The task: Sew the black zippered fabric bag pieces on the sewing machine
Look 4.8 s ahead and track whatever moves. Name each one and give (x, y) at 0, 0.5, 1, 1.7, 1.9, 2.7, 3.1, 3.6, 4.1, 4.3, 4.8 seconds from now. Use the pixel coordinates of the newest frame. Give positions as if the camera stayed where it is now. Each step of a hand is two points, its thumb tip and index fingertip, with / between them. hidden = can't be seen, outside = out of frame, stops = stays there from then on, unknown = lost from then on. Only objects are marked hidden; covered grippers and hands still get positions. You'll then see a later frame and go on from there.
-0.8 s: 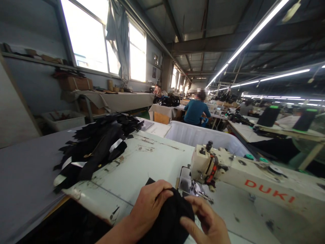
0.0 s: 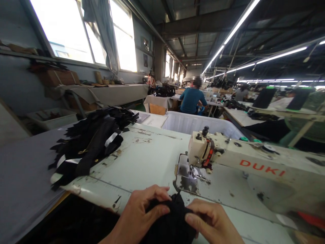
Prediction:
black zippered fabric bag piece: (169, 222) (142, 183) (156, 177) (155, 175) (156, 189) (160, 190) (160, 188) (160, 187) (159, 175) (159, 174) (161, 171)
left hand: (168, 204)/(168, 203) (154, 161)/(156, 164) (182, 193)/(184, 197) (188, 181)/(189, 180) (180, 178)/(182, 175) (185, 173)/(186, 177) (187, 172)/(187, 174) (188, 173)/(186, 170) (191, 191)/(194, 183) (188, 188)/(192, 184) (186, 189)/(190, 185)
right hand: (184, 215)/(183, 224) (174, 160)/(172, 164) (195, 184)/(187, 183) (189, 187)/(190, 185) (189, 188)/(189, 187) (188, 189)/(192, 197) (190, 187)/(191, 195) (192, 188)/(189, 179) (193, 188)/(190, 181) (198, 185)/(194, 180) (196, 187)/(191, 175)

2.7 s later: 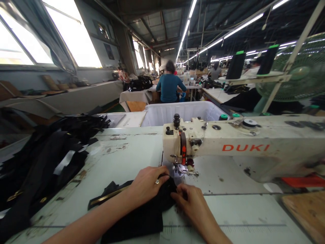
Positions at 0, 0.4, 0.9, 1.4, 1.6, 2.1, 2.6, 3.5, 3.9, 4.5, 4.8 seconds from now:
black zippered fabric bag piece: (136, 211) (138, 207) (142, 202) (134, 190) (135, 188) (137, 184) (137, 184) (138, 183) stops
left hand: (167, 177)/(168, 180) (170, 173)/(170, 175) (173, 171)/(171, 168) (177, 196)/(179, 184) (174, 192)/(177, 185) (172, 193)/(176, 187) (175, 194)/(179, 182) (179, 188)/(180, 178) (179, 188)/(181, 177) (175, 189)/(179, 188) (178, 190)/(179, 187)
right hand: (173, 194)/(179, 202) (176, 190)/(179, 199) (180, 188)/(174, 179) (180, 188)/(175, 182) (186, 182)/(180, 178) (184, 185)/(176, 174) (181, 186)/(176, 175) (182, 183)/(179, 174) (185, 182)/(180, 175) (187, 181)/(184, 179) (185, 188)/(180, 186)

